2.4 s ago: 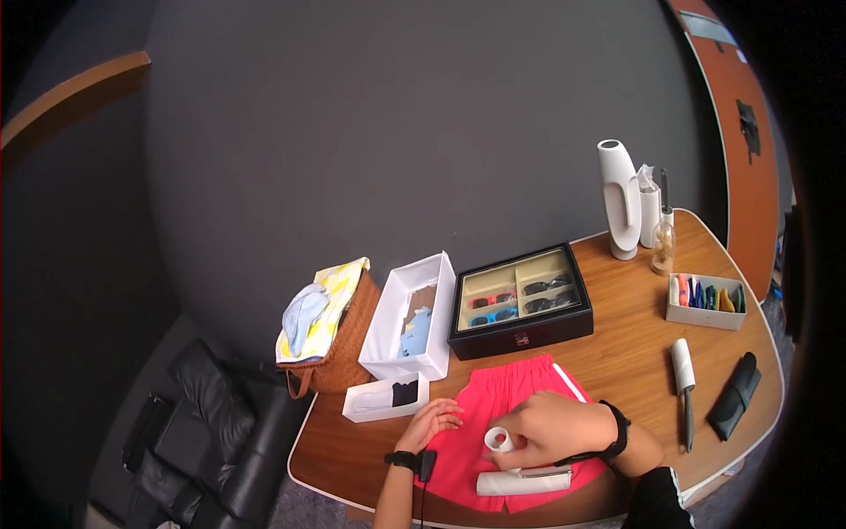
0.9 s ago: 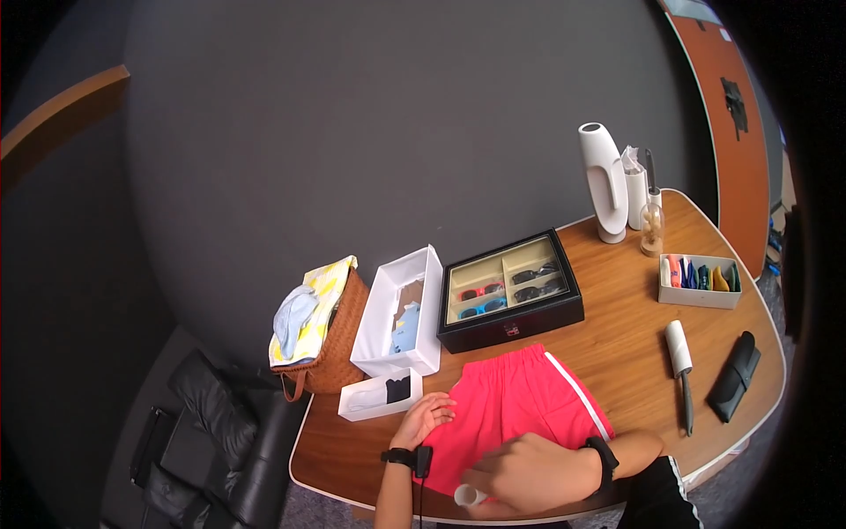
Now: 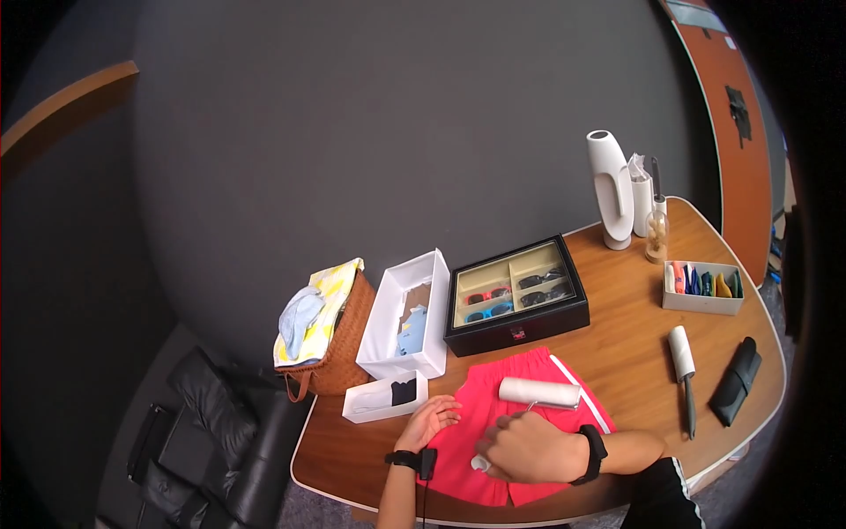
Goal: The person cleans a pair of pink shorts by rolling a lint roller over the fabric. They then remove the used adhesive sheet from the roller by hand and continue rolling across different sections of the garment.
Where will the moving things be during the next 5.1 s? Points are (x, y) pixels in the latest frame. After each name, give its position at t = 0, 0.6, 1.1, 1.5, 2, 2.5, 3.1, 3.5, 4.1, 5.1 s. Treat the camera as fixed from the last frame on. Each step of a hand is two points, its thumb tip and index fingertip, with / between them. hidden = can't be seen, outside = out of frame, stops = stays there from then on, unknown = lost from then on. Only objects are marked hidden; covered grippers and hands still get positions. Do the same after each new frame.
large white lint roller: (539, 394) (495, 467) (531, 403) (525, 438) (528, 416) (522, 416) (524, 410) (526, 402) (524, 408) (520, 395)
right hand: (486, 469)/(499, 452) (502, 511)/(498, 502) (501, 475)/(507, 457) (500, 511)/(502, 491) (494, 490)/(492, 471) (491, 495)/(497, 475) (497, 490)/(493, 470) (497, 485)/(497, 467) (492, 499)/(490, 479) (485, 486)/(484, 470)

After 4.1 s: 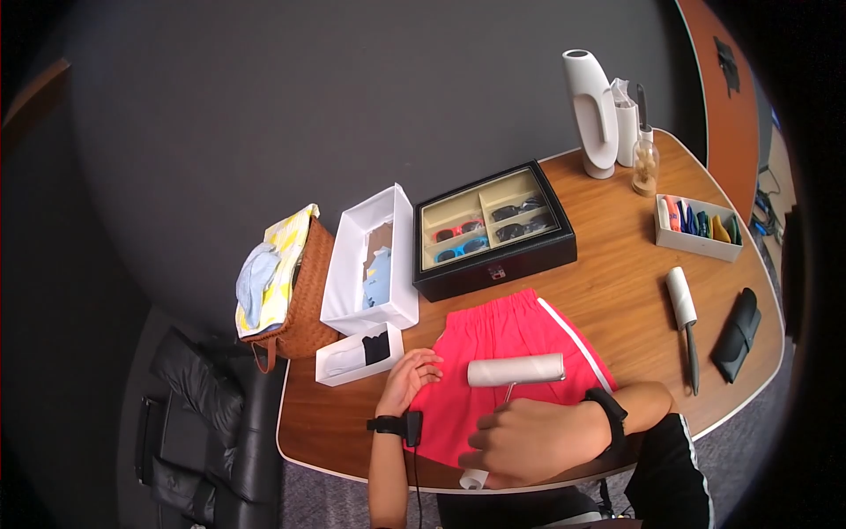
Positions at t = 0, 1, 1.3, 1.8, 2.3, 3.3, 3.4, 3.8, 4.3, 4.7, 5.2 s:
large white lint roller: (516, 370) (509, 352) (510, 357) (512, 347) (511, 356) (509, 352) (507, 351) (500, 346) (502, 345) (505, 344) (513, 339)
right hand: (488, 482)/(483, 456) (478, 465)/(475, 444) (480, 470)/(474, 452) (476, 461)/(473, 440) (475, 472)/(470, 455) (471, 476)/(475, 461) (472, 469)/(471, 454) (468, 435)/(465, 417) (466, 438)/(464, 419) (463, 449)/(458, 431) (472, 454)/(469, 447)

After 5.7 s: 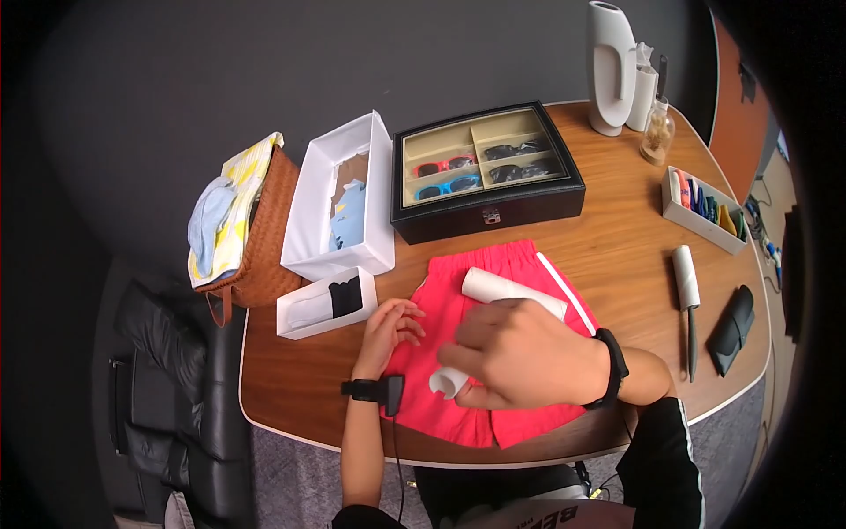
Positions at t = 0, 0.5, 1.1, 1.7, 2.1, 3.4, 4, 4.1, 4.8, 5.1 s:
large white lint roller: (514, 292) (516, 280) (526, 276) (534, 333) (534, 288) (516, 321) (496, 337) (500, 327) (485, 290) (488, 295)
right hand: (467, 385)/(464, 358) (464, 365)/(471, 338) (466, 370)/(480, 347) (477, 428)/(475, 401) (475, 400)/(478, 374) (473, 438)/(476, 418) (453, 464)/(456, 457) (446, 454)/(447, 446) (487, 385)/(478, 368) (540, 402)/(525, 383)

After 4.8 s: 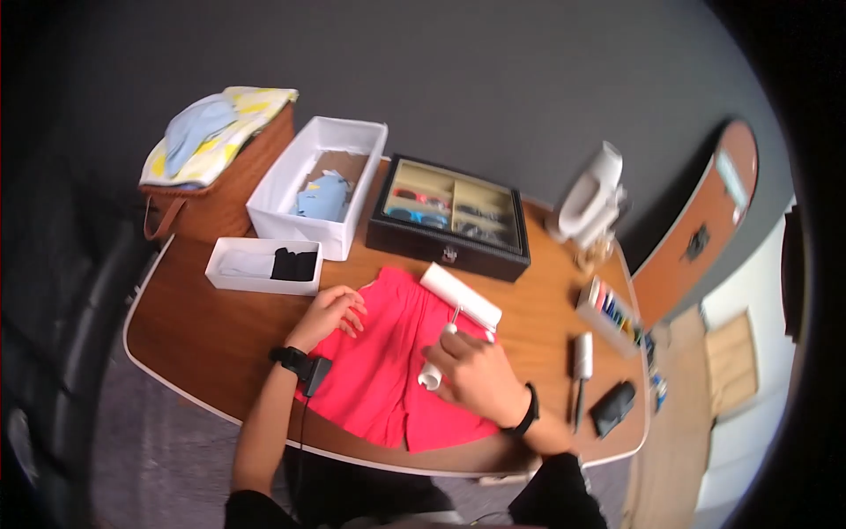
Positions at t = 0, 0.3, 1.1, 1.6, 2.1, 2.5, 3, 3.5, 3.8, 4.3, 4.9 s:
large white lint roller: (461, 296) (447, 306) (456, 323) (461, 337) (457, 319) (467, 359) (458, 330) (466, 359) (462, 352) stops
right hand: (435, 377)/(435, 358) (463, 409)/(456, 387) (478, 435)/(492, 417) (506, 453)/(514, 441) (484, 434)/(493, 419) (508, 464)/(516, 451) (474, 440)/(491, 425) (495, 456)/(508, 443) (466, 442)/(485, 422) stops

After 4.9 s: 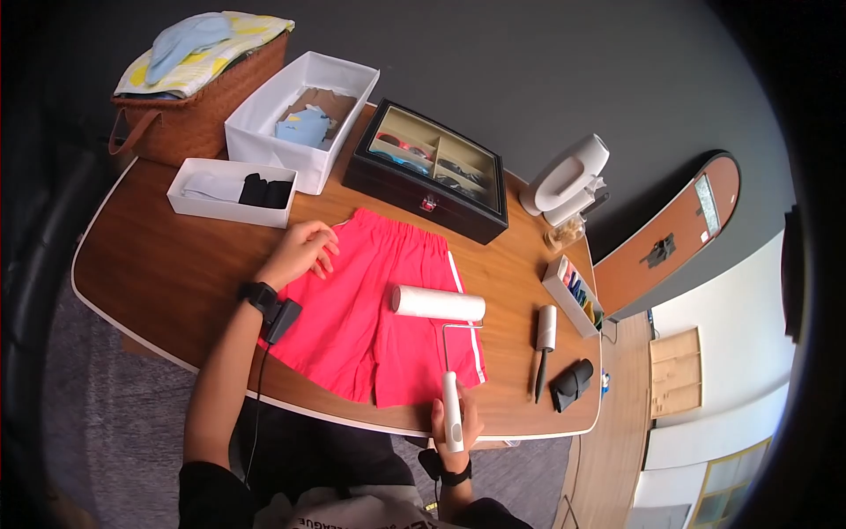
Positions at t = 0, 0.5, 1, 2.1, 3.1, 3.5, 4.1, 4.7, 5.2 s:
large white lint roller: (438, 304) (437, 303) (437, 301) (437, 299) (437, 301) (439, 311) (446, 313) stops
right hand: (434, 401)/(457, 383) (436, 399)/(457, 381) (435, 397)/(456, 379) (434, 394)/(457, 376) (435, 397)/(457, 380) (444, 411)/(463, 399) stops

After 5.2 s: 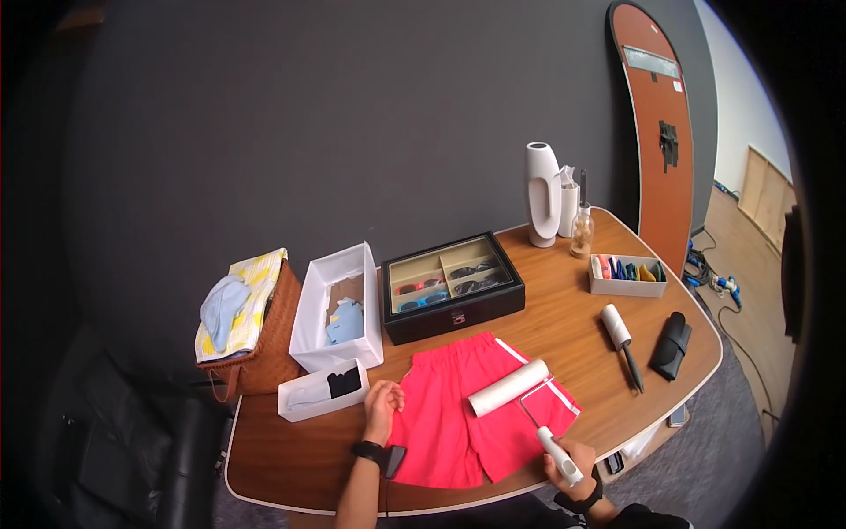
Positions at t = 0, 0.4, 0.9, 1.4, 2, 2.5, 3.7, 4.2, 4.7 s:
large white lint roller: (509, 387) (508, 385) (507, 382) (507, 381) (508, 382) (507, 383) (491, 363) (504, 381) (497, 368)
right hand: (543, 457)/(555, 443) (543, 456)/(555, 440) (542, 455)/(554, 438) (543, 456)/(555, 437) (542, 455)/(554, 437) (543, 456)/(554, 438) (531, 453)/(538, 434) (550, 467)/(559, 452) (540, 455)/(548, 435)

